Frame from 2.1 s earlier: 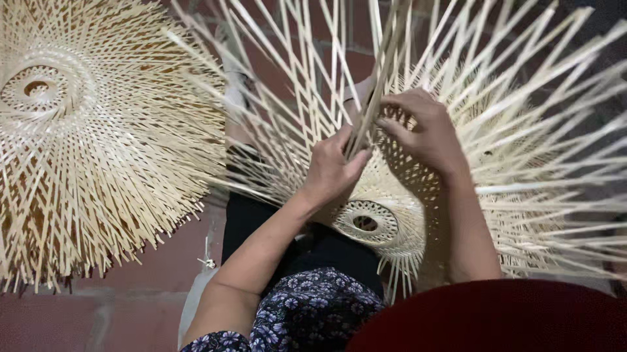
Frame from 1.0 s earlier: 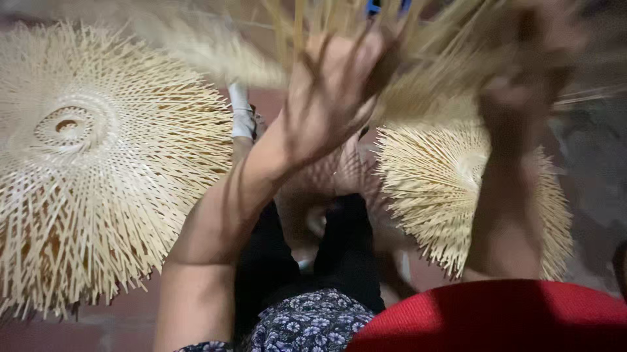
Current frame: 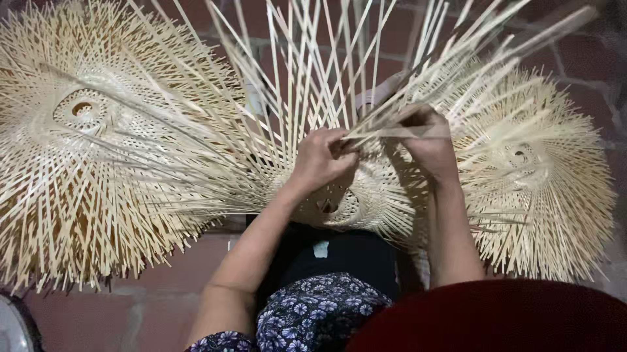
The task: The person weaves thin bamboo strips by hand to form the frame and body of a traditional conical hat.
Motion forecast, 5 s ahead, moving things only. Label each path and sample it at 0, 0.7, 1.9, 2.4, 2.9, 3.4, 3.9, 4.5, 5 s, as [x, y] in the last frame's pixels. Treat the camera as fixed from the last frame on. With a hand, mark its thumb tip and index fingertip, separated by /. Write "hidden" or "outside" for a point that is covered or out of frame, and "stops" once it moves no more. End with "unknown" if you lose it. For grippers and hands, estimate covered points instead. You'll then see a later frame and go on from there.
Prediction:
left hand: [353, 154]/[352, 140] [351, 149]/[351, 146] [347, 155]/[335, 133] [363, 156]/[349, 148] [360, 158]/[356, 152] [361, 166]/[356, 154] [364, 161]/[359, 152] [350, 151]/[343, 149] [358, 158]/[357, 151]
right hand: [384, 127]/[388, 122] [399, 155]/[394, 148] [389, 129]/[382, 119] [388, 120]/[387, 115] [370, 149]/[373, 143] [385, 126]/[395, 105] [367, 135]/[370, 127] [409, 160]/[393, 147] [371, 118]/[370, 111]

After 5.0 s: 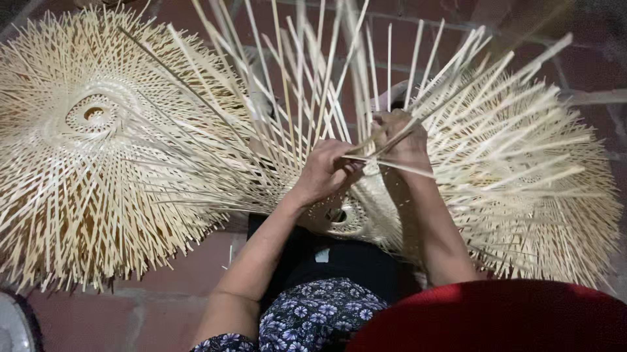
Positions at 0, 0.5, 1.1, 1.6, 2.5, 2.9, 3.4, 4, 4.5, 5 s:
left hand: [360, 163]/[358, 155] [365, 163]/[363, 160] [357, 155]/[358, 148] [333, 143]/[319, 140] [360, 159]/[354, 154] [354, 160]/[347, 153] [363, 165]/[361, 160] [355, 162]/[350, 159] [354, 165]/[350, 156] [351, 156]/[353, 148]
right hand: [372, 124]/[371, 117] [351, 144]/[356, 137] [371, 129]/[376, 112] [382, 124]/[376, 116] [383, 145]/[379, 127] [393, 152]/[388, 148] [377, 125]/[379, 116] [364, 147]/[363, 143] [378, 133]/[380, 120] [364, 125]/[368, 122]

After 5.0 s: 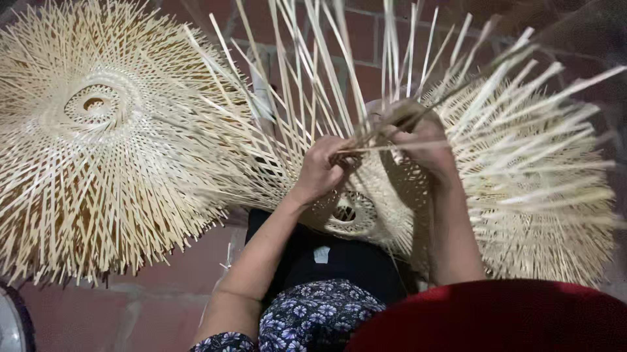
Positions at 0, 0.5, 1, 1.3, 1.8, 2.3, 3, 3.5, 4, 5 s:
left hand: [358, 157]/[360, 150] [354, 154]/[351, 151] [365, 163]/[362, 157] [367, 161]/[364, 154] [353, 151]/[347, 146] [344, 149]/[327, 127] [367, 159]/[359, 147] [373, 165]/[363, 153] [360, 159]/[353, 153] [357, 152]/[354, 149]
right hand: [373, 127]/[376, 124] [406, 155]/[393, 148] [372, 124]/[373, 115] [358, 138]/[356, 128] [386, 155]/[377, 147] [380, 122]/[378, 108] [380, 120]/[376, 112] [362, 147]/[364, 141] [387, 130]/[384, 118] [377, 154]/[374, 151]

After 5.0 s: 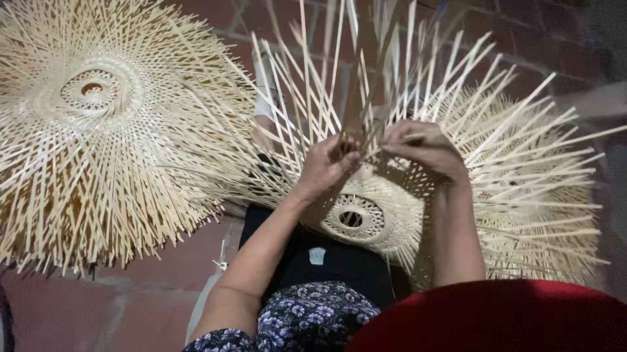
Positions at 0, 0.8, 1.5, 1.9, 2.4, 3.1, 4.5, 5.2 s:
partly woven bamboo hat with long loose strips: [360, 207] [360, 206] [362, 206] [377, 204] [459, 52] [352, 198] [352, 204] [351, 206]
left hand: [365, 156]/[362, 152] [368, 158]/[363, 154] [363, 151]/[358, 155] [343, 144]/[330, 133] outside [362, 161]/[366, 141] [377, 168]/[378, 164] [380, 171]/[381, 165]
right hand: [387, 159]/[384, 156] [371, 130]/[370, 130] [382, 133]/[376, 124] [391, 120]/[385, 120] [530, 3]/outside [405, 137]/[408, 124] [386, 151]/[388, 147] [397, 139]/[404, 124]

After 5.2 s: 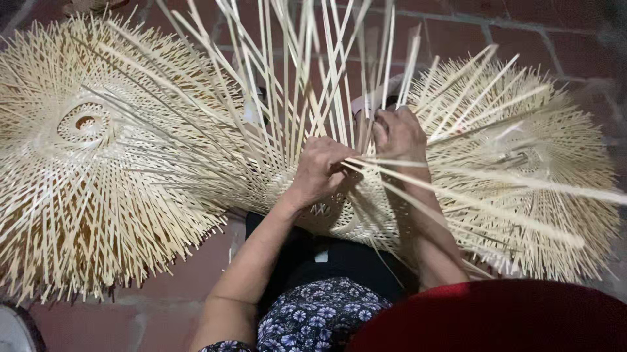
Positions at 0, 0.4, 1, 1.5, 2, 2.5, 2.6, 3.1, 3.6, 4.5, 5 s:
left hand: [357, 165]/[357, 158] [354, 157]/[351, 148] [362, 163]/[357, 157] [347, 151]/[348, 141] [355, 163]/[352, 155] [357, 163]/[354, 156] [353, 161]/[355, 158] [343, 149]/[341, 149] [342, 142]/[325, 122] [344, 158]/[345, 147] [337, 154]/[336, 149]
right hand: [374, 128]/[380, 113] [375, 132]/[374, 126] [358, 140]/[364, 127] [384, 138]/[382, 124] [370, 124]/[376, 119] [354, 140]/[355, 126] [352, 142]/[354, 137] [380, 128]/[382, 105] [369, 121]/[365, 115] [354, 133]/[361, 127] [383, 126]/[376, 115]

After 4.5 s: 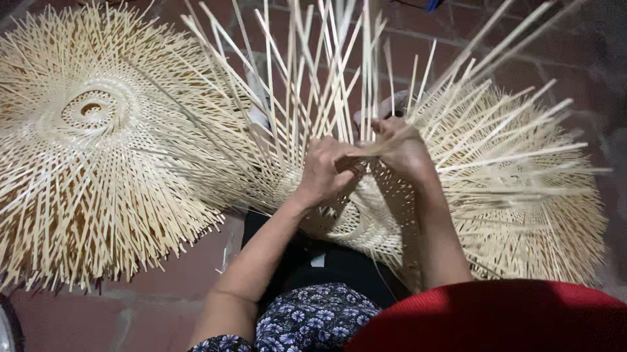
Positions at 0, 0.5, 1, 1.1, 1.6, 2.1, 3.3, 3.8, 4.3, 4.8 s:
left hand: [355, 164]/[356, 154] [349, 159]/[348, 154] [347, 159]/[352, 146] [355, 163]/[357, 154] [346, 153]/[349, 151] [354, 165]/[356, 158] [349, 150]/[342, 133] [354, 159]/[344, 139] [357, 157]/[350, 147] [345, 145]/[344, 140]
right hand: [366, 141]/[372, 136] [396, 135]/[389, 125] [382, 139]/[383, 133] [370, 147]/[370, 136] [387, 160]/[379, 152] [371, 124]/[376, 114] [371, 125]/[376, 112] [386, 124]/[382, 123] [372, 124]/[371, 125] [388, 152]/[382, 148]

